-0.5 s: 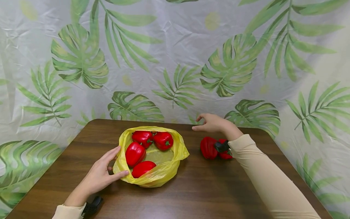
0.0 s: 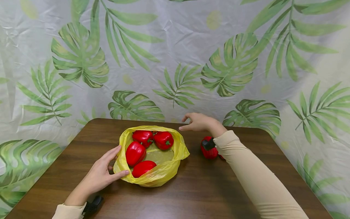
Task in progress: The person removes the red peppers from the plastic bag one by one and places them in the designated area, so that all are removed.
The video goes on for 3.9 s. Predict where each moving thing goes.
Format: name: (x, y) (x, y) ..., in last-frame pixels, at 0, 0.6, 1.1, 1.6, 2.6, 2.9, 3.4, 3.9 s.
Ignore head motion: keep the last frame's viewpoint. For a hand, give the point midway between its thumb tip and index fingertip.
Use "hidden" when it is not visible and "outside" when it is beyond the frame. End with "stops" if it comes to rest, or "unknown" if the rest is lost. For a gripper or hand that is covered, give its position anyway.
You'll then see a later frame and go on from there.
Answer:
right hand: (184, 125) (169, 131) (163, 134) (158, 137) (158, 140) (159, 140) stops

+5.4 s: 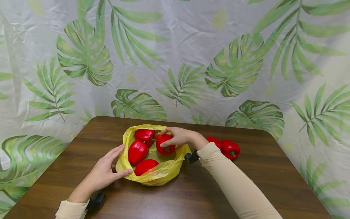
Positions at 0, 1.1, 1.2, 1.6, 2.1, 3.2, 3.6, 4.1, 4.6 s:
red bell pepper: (165, 145) (169, 144) (170, 144) (173, 144) (182, 142) (201, 140) (208, 140) (218, 141) (226, 142)
right hand: (165, 140) (170, 140) (170, 140) (174, 140) (183, 137) (203, 135) (210, 136) (221, 136) (228, 137)

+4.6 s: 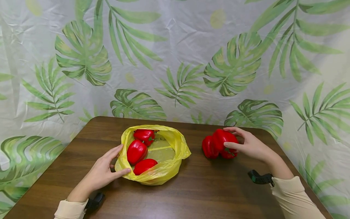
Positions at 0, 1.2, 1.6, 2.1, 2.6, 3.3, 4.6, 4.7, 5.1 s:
red bell pepper: (224, 141) (246, 143) (251, 146) (252, 149) (251, 151) (249, 152) stops
right hand: (227, 136) (249, 137) (253, 139) (254, 142) (252, 144) (249, 145) stops

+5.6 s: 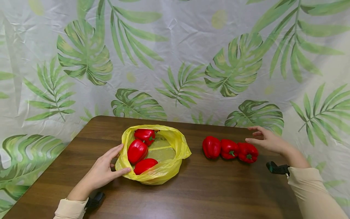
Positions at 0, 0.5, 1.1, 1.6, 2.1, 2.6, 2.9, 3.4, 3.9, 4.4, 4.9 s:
right hand: (249, 133) (232, 122) (207, 120) (189, 124) (169, 132) (156, 141) (150, 148) (146, 158) (147, 163) (147, 164) (149, 161)

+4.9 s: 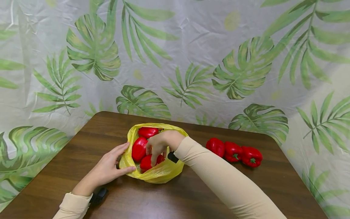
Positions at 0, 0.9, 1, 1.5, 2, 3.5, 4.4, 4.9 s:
red bell pepper: (151, 162) (154, 161) (154, 161) (154, 160) (156, 156) (172, 145) (184, 143) (189, 144)
right hand: (154, 160) (156, 159) (156, 159) (156, 157) (159, 153) (175, 140) (187, 138) (193, 139)

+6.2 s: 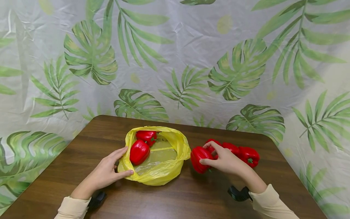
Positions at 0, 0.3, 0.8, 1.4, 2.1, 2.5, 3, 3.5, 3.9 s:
red bell pepper: (202, 160) (204, 163) (209, 169) (214, 173) stops
right hand: (205, 155) (208, 158) (213, 163) (217, 167) (219, 165) (220, 163) (222, 161) (221, 156) (218, 150)

